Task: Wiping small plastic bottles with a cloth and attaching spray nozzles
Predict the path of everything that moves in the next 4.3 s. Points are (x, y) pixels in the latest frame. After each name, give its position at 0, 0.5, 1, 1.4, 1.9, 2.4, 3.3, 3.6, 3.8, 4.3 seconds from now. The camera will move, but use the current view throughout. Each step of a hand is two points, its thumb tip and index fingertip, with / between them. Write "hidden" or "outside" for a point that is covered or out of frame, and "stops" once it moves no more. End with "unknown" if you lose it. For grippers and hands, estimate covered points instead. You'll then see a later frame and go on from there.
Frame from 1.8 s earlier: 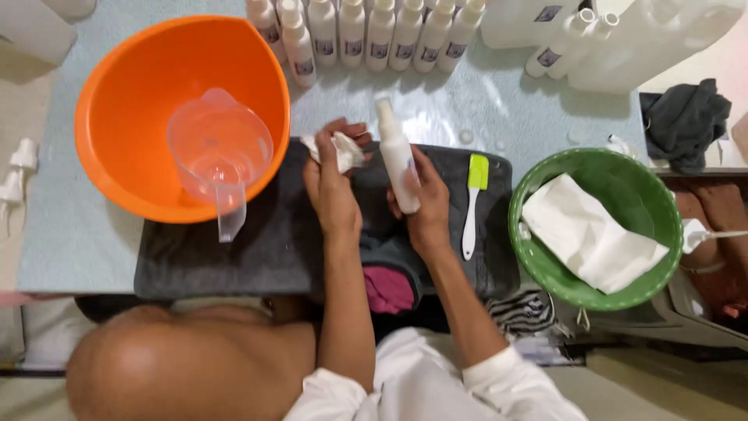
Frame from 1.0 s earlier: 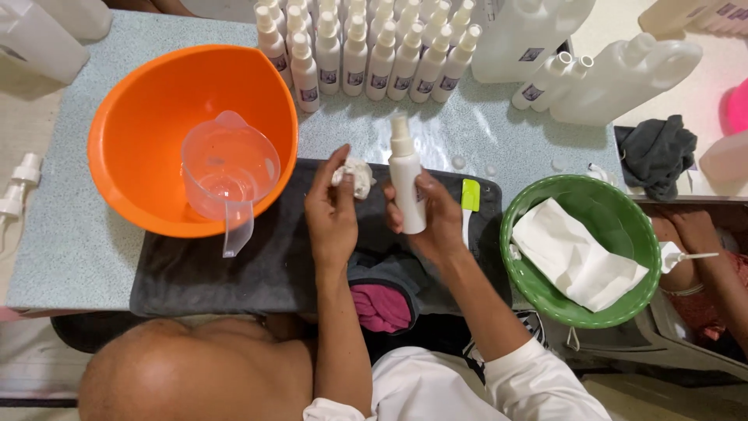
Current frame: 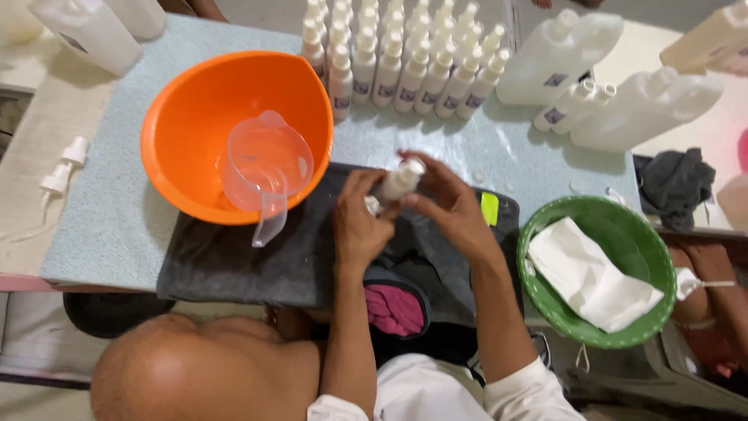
small white spray bottle: (399, 184) (392, 196) (409, 189) (409, 189) (409, 189) (409, 189) (409, 189) (409, 188) (431, 202) (435, 201)
crumpled white wiping cloth: (373, 205) (375, 205) (378, 214) (533, 353) (456, 330) (386, 225) (372, 192) (376, 185) (402, 192) (417, 185)
left hand: (400, 206)/(389, 176) (398, 207)/(392, 182) (408, 220)/(381, 170) (579, 378)/(561, 344) (483, 381)/(502, 357) (419, 206)/(422, 217) (383, 185)/(380, 174) (373, 191)/(379, 159) (403, 194)/(402, 176) (415, 187)/(418, 179)
right hand: (400, 203)/(406, 150) (510, 160)/(491, 137) (436, 161)/(425, 144) (463, 46)/(425, 58) outside outside (413, 201)/(436, 148) (401, 201)/(403, 169) (427, 195)/(421, 178) (463, 189)/(414, 181)

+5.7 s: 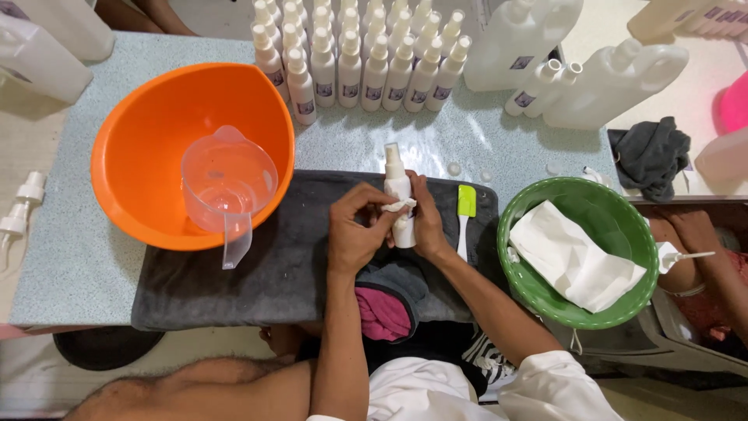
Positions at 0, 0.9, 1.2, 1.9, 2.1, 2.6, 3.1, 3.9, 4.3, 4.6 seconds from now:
small white spray bottle: (399, 198) (390, 210) (393, 209) (392, 205) (400, 200) (400, 212) (399, 212) (424, 199) stops
crumpled white wiping cloth: (400, 207) (377, 180) (376, 181) (382, 184) (404, 207) (394, 190) (394, 190) (418, 187) (418, 180) (423, 189)
left hand: (404, 207)/(396, 199) (381, 186)/(374, 182) (378, 185)/(370, 185) (383, 187)/(371, 184) (410, 202)/(397, 198) (390, 195)/(385, 189) (391, 200)/(386, 196) (415, 197)/(410, 193) (410, 187)/(407, 179) (419, 189)/(414, 184)
right hand: (423, 180)/(389, 178) (410, 189)/(376, 192) (404, 188)/(374, 189) (408, 179)/(383, 193) (408, 162)/(382, 179) (408, 170)/(381, 201) (409, 168)/(367, 183) (430, 162)/(384, 157) (423, 167)/(389, 160) (422, 166)/(391, 159)

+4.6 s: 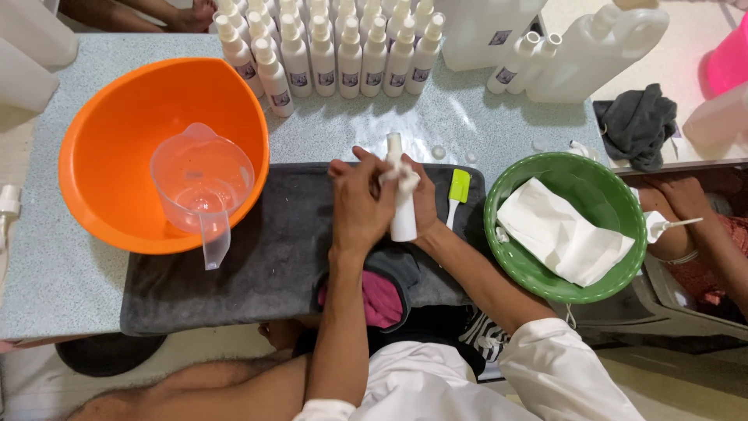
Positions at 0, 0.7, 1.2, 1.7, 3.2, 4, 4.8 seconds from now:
small white spray bottle: (400, 191) (406, 177) (404, 191) (404, 199) (388, 197) (387, 182) (367, 201)
crumpled white wiping cloth: (402, 177) (409, 209) (400, 164) (399, 170) (394, 191) (377, 224) (350, 190)
left hand: (397, 177)/(392, 173) (404, 206)/(406, 194) (390, 168)/(385, 164) (390, 175)/(388, 170) (389, 191)/(385, 181) (371, 228)/(369, 219) (346, 193)/(341, 188)
right hand: (400, 153)/(366, 148) (417, 139)/(369, 138) (410, 152)/(368, 148) (411, 161)/(368, 154) (399, 160)/(378, 171) (398, 152)/(370, 146) (373, 176)/(360, 160)

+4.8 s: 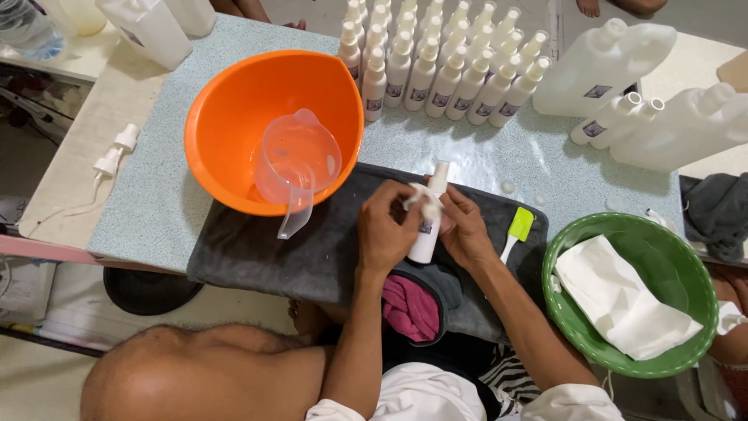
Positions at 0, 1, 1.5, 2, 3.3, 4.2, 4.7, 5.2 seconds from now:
small white spray bottle: (429, 215) (421, 208) (427, 203) (424, 206) (457, 191) (455, 191) (447, 195) (449, 196)
crumpled white wiping cloth: (424, 200) (411, 191) (435, 198) (417, 188) (483, 240) (481, 226) (464, 182) (471, 195)
left hand: (419, 202)/(416, 196) (405, 194)/(401, 192) (429, 203)/(424, 201) (416, 190)/(408, 192) (484, 242)/(491, 241) (478, 227)/(479, 226) (466, 184)/(469, 180) (468, 201)/(471, 199)
right hand: (442, 194)/(432, 176) (409, 229)/(423, 174) (413, 221)/(434, 178) (411, 222)/(432, 175) (469, 181)/(433, 169) (495, 175)/(443, 171) (466, 191)/(442, 185) (466, 191)/(446, 182)

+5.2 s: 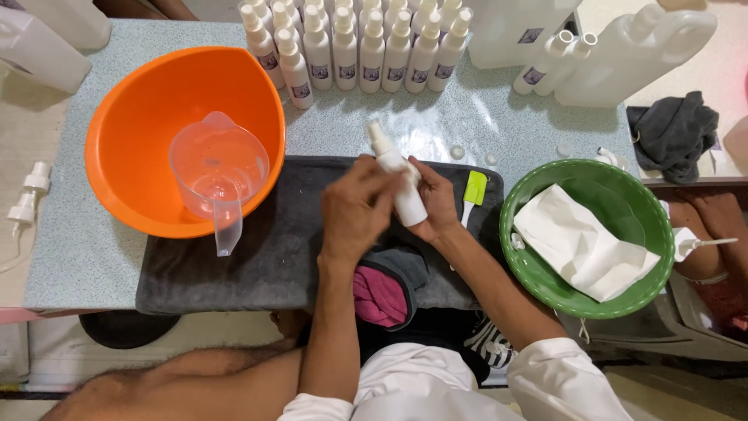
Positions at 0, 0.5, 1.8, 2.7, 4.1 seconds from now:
crumpled white wiping cloth: (407, 175) (426, 213) (407, 188) (397, 174) (401, 180)
left hand: (404, 182)/(407, 179) (422, 219)/(428, 210) (402, 183)/(406, 178) (395, 177)/(398, 170) (391, 183)/(402, 180)
right hand: (415, 167)/(393, 162) (412, 158)/(380, 144) (412, 164)/(397, 140) (405, 167)/(394, 152) (413, 171)/(399, 148)

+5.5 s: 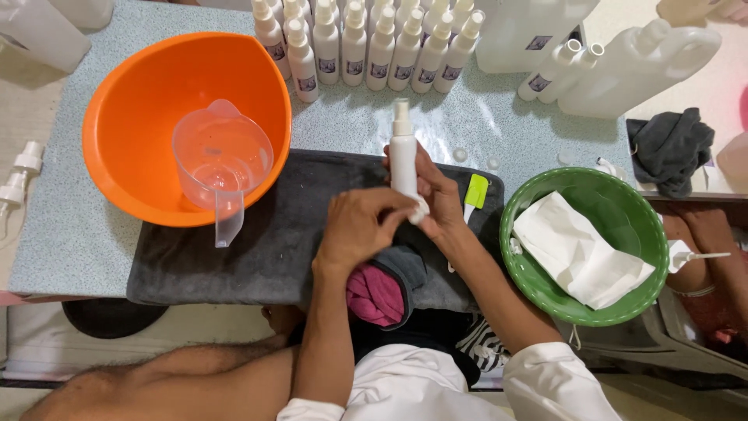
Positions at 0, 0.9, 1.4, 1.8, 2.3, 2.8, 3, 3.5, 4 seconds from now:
small white spray bottle: (403, 158) (400, 162) (407, 169) (405, 170) (401, 179) (408, 176) (421, 162) (431, 167) (429, 166)
crumpled white wiping cloth: (417, 209) (412, 195) (420, 171) (419, 183) (402, 163) (420, 175) (437, 227) (433, 206) (418, 212)
left hand: (408, 209)/(414, 207) (407, 195)/(409, 189) (412, 176)/(413, 170) (410, 186)/(411, 184) (397, 161)/(403, 158) (415, 181)/(416, 178) (431, 228)/(434, 226) (430, 213)/(429, 211) (417, 212)/(416, 213)
right hand: (414, 158)/(403, 137) (413, 172)/(397, 149) (424, 158)/(416, 162) (417, 158)/(396, 150) (414, 169)/(399, 158) (419, 166)/(406, 161) (430, 148)/(404, 144) (445, 145)/(413, 144) (427, 150)/(414, 141)

